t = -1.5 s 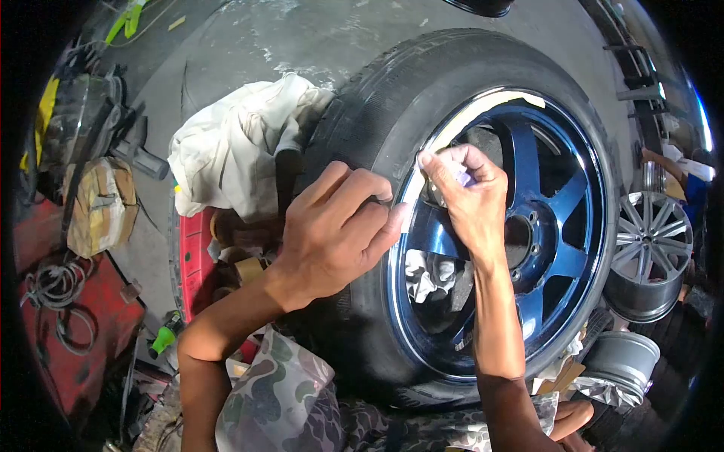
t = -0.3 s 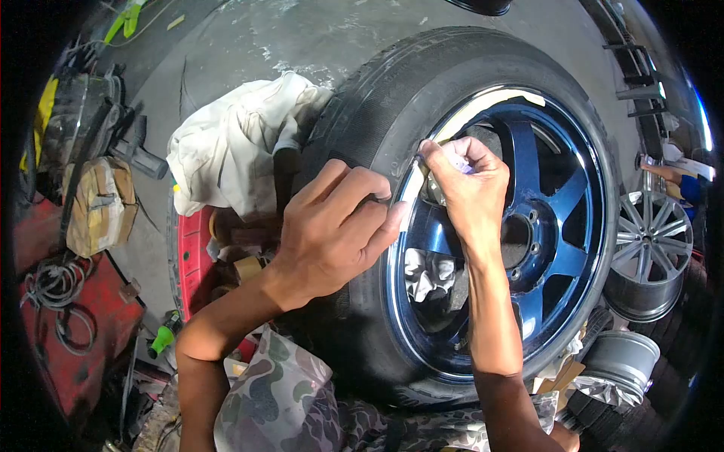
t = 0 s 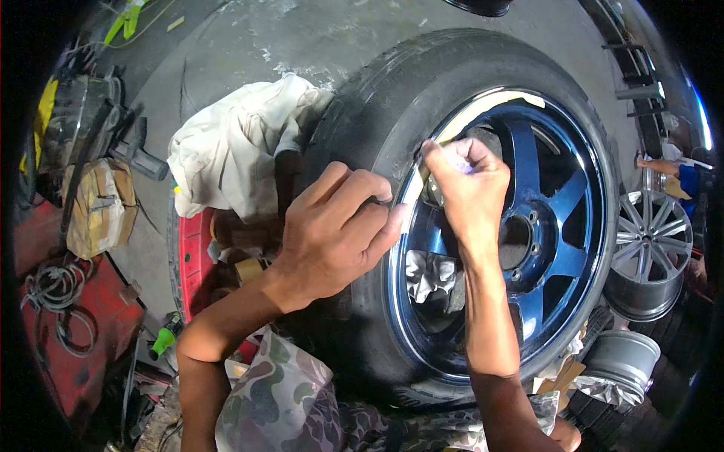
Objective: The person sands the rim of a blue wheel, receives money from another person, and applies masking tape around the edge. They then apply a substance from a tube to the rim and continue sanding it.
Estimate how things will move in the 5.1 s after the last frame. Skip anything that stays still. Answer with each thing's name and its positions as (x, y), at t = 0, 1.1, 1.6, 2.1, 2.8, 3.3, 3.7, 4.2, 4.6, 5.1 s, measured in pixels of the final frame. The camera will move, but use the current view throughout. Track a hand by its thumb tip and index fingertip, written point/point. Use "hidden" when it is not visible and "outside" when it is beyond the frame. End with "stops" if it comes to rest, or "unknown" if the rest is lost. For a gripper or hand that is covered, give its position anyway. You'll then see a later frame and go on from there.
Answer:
purple sandpaper piece: (459, 164) (464, 165) (461, 170) (491, 153) (488, 149) (489, 160) (447, 205) (430, 215) (479, 169) (455, 149)
left hand: (390, 207)/(377, 215) (395, 208)/(374, 217) (396, 214)/(388, 216) (396, 230)/(404, 203) (384, 222)/(415, 183) (405, 172)/(422, 142) (399, 206)/(399, 192) (385, 185)/(382, 180) (393, 136)/(380, 132) (400, 130)/(380, 134)
right hand: (422, 148)/(431, 165) (428, 148)/(435, 162) (430, 152)/(436, 164) (475, 134)/(492, 135) (467, 131)/(488, 139) (475, 144)/(480, 134) (430, 187)/(441, 175) (423, 193)/(434, 179) (469, 156)/(469, 150) (448, 153)/(459, 149)

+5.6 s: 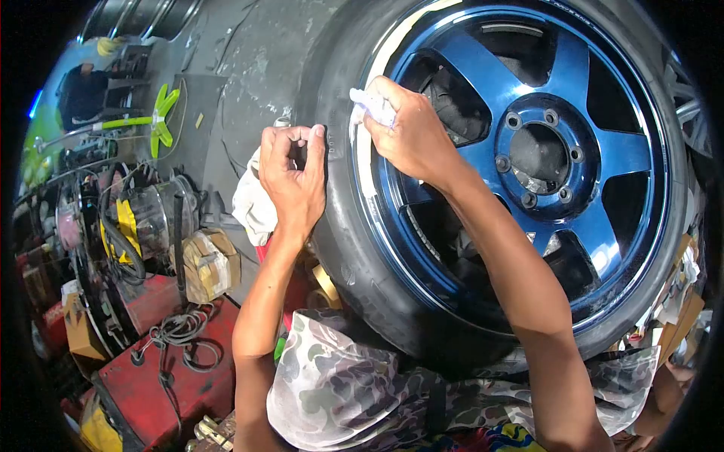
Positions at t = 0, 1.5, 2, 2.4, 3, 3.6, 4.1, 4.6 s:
purple sandpaper piece: (374, 106) (374, 129) (411, 83) (413, 84) (406, 93) (385, 117) hidden hidden
left hand: (318, 126)/(310, 135) (333, 136)/(310, 135) (349, 124)/(324, 98) (350, 121)/(332, 99) (338, 84)/(317, 67) (351, 215)/(341, 183) (344, 191)/(341, 165) (351, 211)/(336, 207)
right hand: (361, 115)/(369, 107) (366, 131)/(370, 125) (394, 80)/(404, 76) (396, 83)/(406, 75) (381, 98)/(392, 79) (366, 114)/(371, 103) (380, 129)/(361, 111) (374, 143)/(345, 128)

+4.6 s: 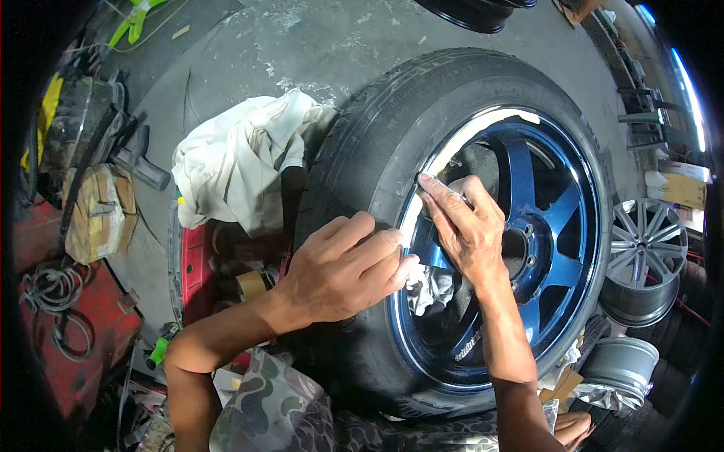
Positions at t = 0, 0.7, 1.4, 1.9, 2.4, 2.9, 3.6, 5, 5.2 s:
purple sandpaper piece: hidden hidden hidden hidden hidden hidden (425, 204) (443, 197) (456, 268)
left hand: (399, 259)/(390, 250) (400, 258)/(384, 253) (401, 258)/(385, 252) (401, 257)/(384, 253) (401, 258)/(385, 252) (398, 256)/(393, 246) (396, 257)/(394, 246) (392, 246)/(388, 246) (391, 259)/(394, 233)
right hand: (430, 196)/(426, 170) (424, 199)/(422, 177) (423, 203)/(421, 179) (427, 192)/(431, 168) (429, 188)/(429, 166) (434, 194)/(432, 165) (435, 200)/(428, 177) (433, 178)/(438, 167) (429, 240)/(432, 237)

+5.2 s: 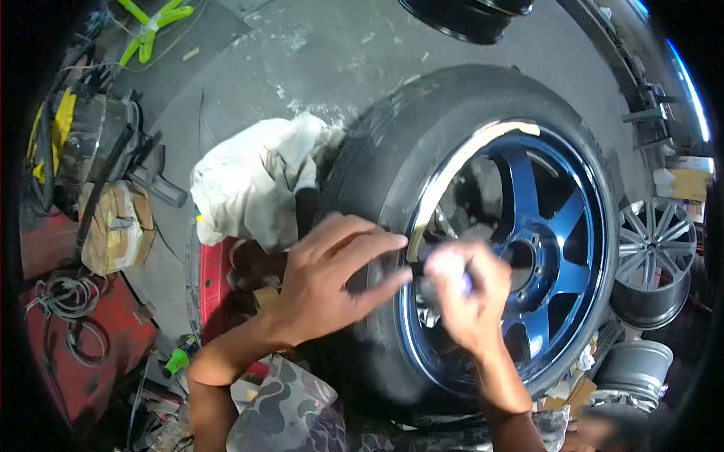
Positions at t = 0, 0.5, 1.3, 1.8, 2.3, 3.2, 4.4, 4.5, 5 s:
purple sandpaper piece: (458, 279) (234, 236) hidden hidden hidden hidden hidden hidden hidden
beige sandpaper piece: hidden hidden (330, 353) (387, 327) (447, 281) (500, 248) (458, 308) (471, 295) (437, 193)
left hand: (397, 272)/(399, 248) (226, 269)/(218, 267) (321, 363)/(347, 270) (380, 333)/(379, 311) (429, 290)/(433, 259) (428, 230)/(428, 184) (432, 302)/(428, 287) (435, 262)/(430, 243) (472, 89)/(424, 65)
right hand: (432, 254)/(435, 251) (454, 187)/(455, 173) (327, 369)/(326, 318) (391, 328)/(403, 304) (434, 297)/(445, 287) (508, 235)/(486, 238) (428, 307)/(442, 302) (440, 290)/(446, 286) (444, 206)/(434, 182)

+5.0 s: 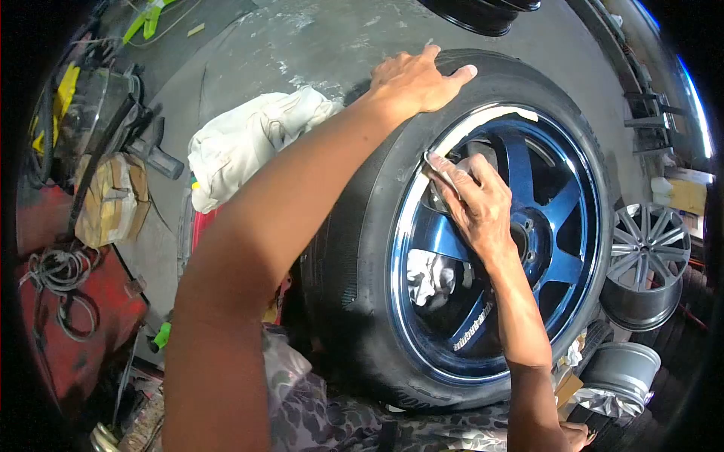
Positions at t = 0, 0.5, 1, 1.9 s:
beige sandpaper piece: (433, 166) (427, 176) (432, 171) (424, 187)
right hand: (439, 181)/(431, 154) (433, 190)/(419, 157) (434, 190)/(423, 156) (430, 197)/(419, 164)

